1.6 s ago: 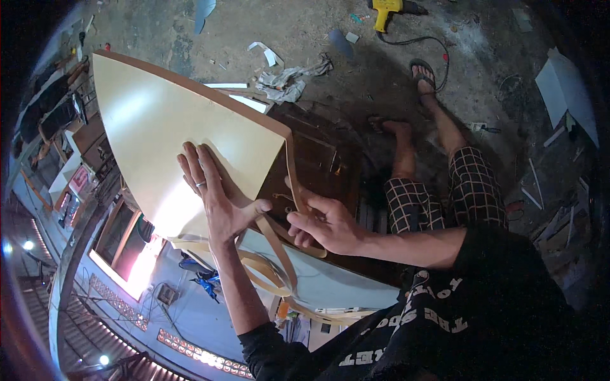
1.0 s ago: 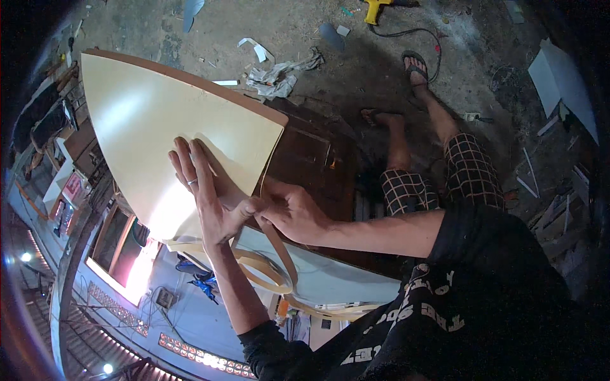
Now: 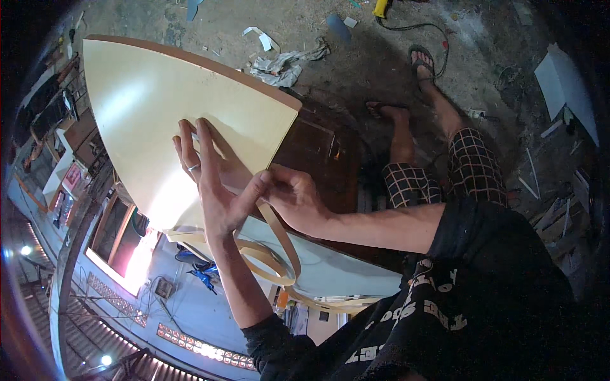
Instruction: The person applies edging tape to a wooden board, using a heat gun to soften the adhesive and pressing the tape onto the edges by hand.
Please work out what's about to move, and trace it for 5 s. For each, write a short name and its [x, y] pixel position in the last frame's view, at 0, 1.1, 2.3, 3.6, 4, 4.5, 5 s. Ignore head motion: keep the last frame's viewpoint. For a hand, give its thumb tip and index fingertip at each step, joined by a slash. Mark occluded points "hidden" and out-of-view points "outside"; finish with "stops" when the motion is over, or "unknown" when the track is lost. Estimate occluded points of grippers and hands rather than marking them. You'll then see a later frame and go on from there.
tan edging tape strip: [288, 250] [292, 244] [293, 241] [286, 235] [242, 263] [244, 268] [270, 263]
right hand: [256, 191]/[251, 182] [268, 182]/[261, 151] [304, 122]/[285, 103] [321, 121]/[271, 96] [297, 136]/[251, 129] [299, 113]/[259, 84] [301, 134]/[241, 129]

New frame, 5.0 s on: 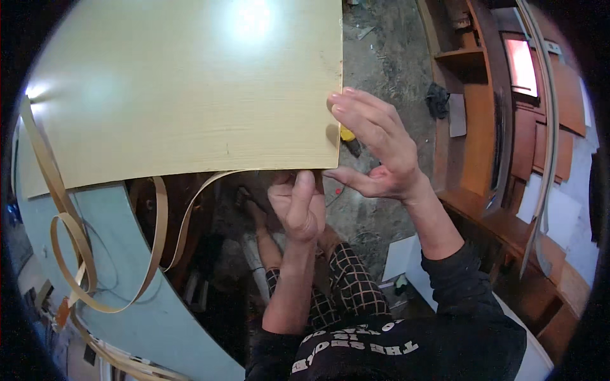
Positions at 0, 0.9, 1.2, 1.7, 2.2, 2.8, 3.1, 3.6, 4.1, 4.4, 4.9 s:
cream laminated wooden board: [181, 65] [181, 65] [181, 65] [181, 65] [181, 65] [181, 65] [113, 23] [90, 55] [137, 31] outside outside
tan edging tape strip: [114, 286] [125, 302] [118, 271] [118, 271] [108, 271] [135, 287] [130, 253] [148, 231] [148, 249] [145, 243] [161, 212]
left hand: [298, 172]/[297, 146] [330, 172]/[313, 148] [295, 220]/[266, 190] [306, 159]/[344, 122] [324, 175]/[342, 126] [91, 166]/[84, 123] [24, 152]/[24, 142] [37, 180]/[36, 189] [66, 238]/[55, 238] unknown
right hand: [332, 170]/[334, 110] [340, 155]/[324, 104] [341, 177]/[351, 117] [330, 174]/[319, 150] [330, 190]/[316, 167] [212, 210]/[213, 189] [250, 169]/[250, 157] [304, 154]/[297, 144] [358, 90]/[345, 81] [339, 96]/[335, 89] [368, 152]/[350, 133]

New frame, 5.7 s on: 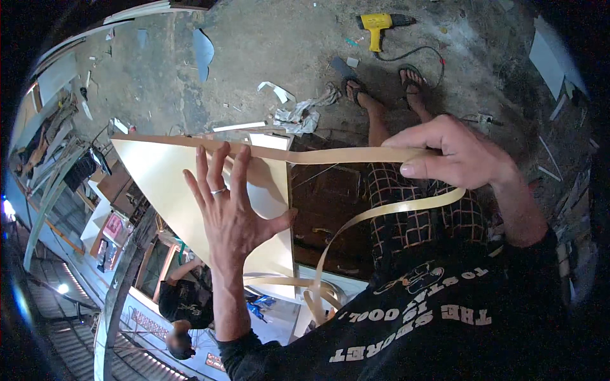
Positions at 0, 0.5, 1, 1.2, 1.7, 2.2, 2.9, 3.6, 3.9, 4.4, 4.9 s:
tan edging tape strip: [338, 233] [336, 226] [333, 249] [325, 257] [319, 262] [317, 267] [319, 262] [314, 253] [314, 243] [305, 241] [310, 251]
left hand: [289, 209]/[248, 147] [291, 194]/[283, 151] [283, 186]/[267, 145] [281, 186]/[264, 143] [269, 187]/[257, 139] [267, 185]/[255, 138] [266, 180]/[251, 135] [267, 181]/[250, 135] [259, 186]/[249, 130] [247, 183]/[235, 94] [245, 175]/[216, 116]
right hand: [407, 174]/[386, 155] [405, 160]/[388, 149] [376, 217]/[364, 196] [347, 235]/[336, 213] [298, 231]/[288, 220] [284, 227]/[277, 217] [275, 222]/[268, 211] [280, 231]/[274, 187] [267, 210]/[255, 188] [255, 125]/[250, 144] [246, 135]/[248, 150]

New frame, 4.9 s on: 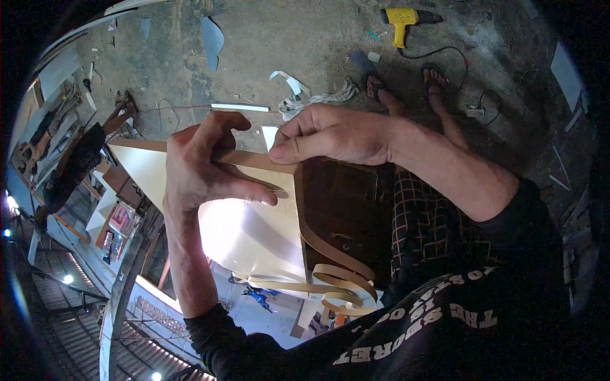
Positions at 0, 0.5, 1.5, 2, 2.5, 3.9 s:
tan edging tape strip: [335, 272] [337, 272] [343, 285] stops
yellow heat gun: [402, 18] [402, 18] [402, 18] [402, 18] [413, 15] outside
left hand: [269, 197]/[234, 127] [276, 197]/[238, 126] [286, 192]/[248, 129] [291, 207]/[244, 172] [226, 212]/[214, 163] [286, 242]/[278, 244]
right hand: [272, 156]/[273, 169] [293, 172]/[286, 167] [325, 172]/[301, 144] [410, 46]/[420, 37] [419, 39]/[428, 33] [389, 34]/[380, 40]

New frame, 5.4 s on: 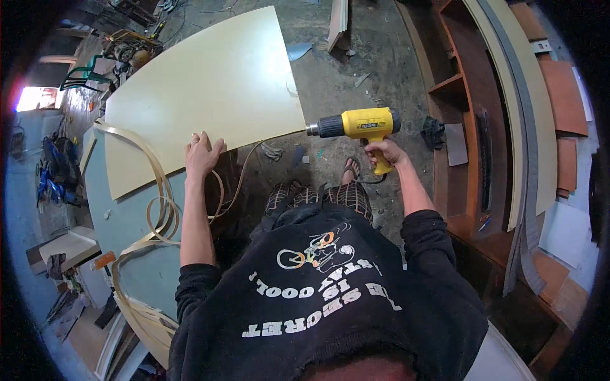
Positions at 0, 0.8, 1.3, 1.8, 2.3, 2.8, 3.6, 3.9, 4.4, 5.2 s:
yellow heat gun: [366, 123] [389, 137] [407, 166] [388, 185] [343, 185] [344, 182] [391, 156] [394, 105] [353, 21] outside
left hand: [220, 143]/[201, 134] [270, 132]/[248, 119] [296, 130]/[275, 99] [298, 130]/[301, 118] [232, 127]/[233, 114] [276, 131]/[267, 111] [298, 103]/[276, 80] [257, 114]/[238, 104] [222, 129]/[209, 128] [234, 121]/[218, 129]
right hand: [367, 147]/[366, 149] [383, 161]/[383, 163] [391, 185]/[388, 183] [371, 201]/[369, 197] [339, 196]/[343, 182] [344, 200]/[362, 177] [377, 182]/[380, 173] [378, 133]/[381, 133] [351, 44]/[353, 50] [330, 31]/[331, 35]

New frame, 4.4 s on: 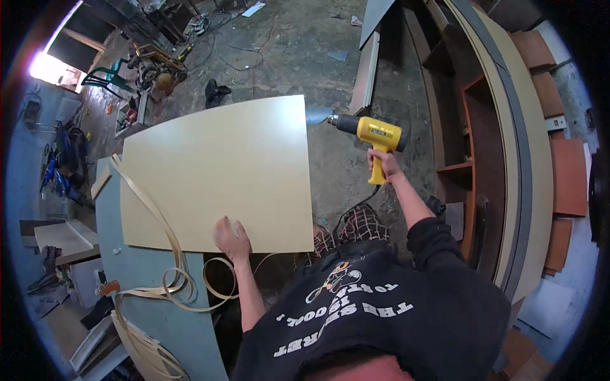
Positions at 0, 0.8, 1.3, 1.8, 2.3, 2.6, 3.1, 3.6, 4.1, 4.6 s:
yellow heat gun: [377, 133] [350, 112] [351, 113] [350, 112] [349, 112] [347, 114] [374, 118] [367, 112] [351, 105] [319, 81]
left hand: [237, 223]/[224, 218] [249, 220]/[233, 222] [249, 223]/[233, 222] [248, 225]/[233, 224] [247, 219]/[230, 221] [264, 169]/[246, 166] [294, 112]/[280, 104] [301, 118]/[291, 109] [267, 121]/[257, 111] [258, 246]/[256, 251]
right hand: [370, 151]/[371, 157] [352, 129]/[353, 134] [354, 129]/[355, 132] [354, 127]/[354, 130] [353, 127]/[353, 131] [352, 131]/[352, 133] [374, 132]/[374, 136] [369, 125]/[369, 129] [358, 118]/[356, 120] [333, 93]/[332, 95]

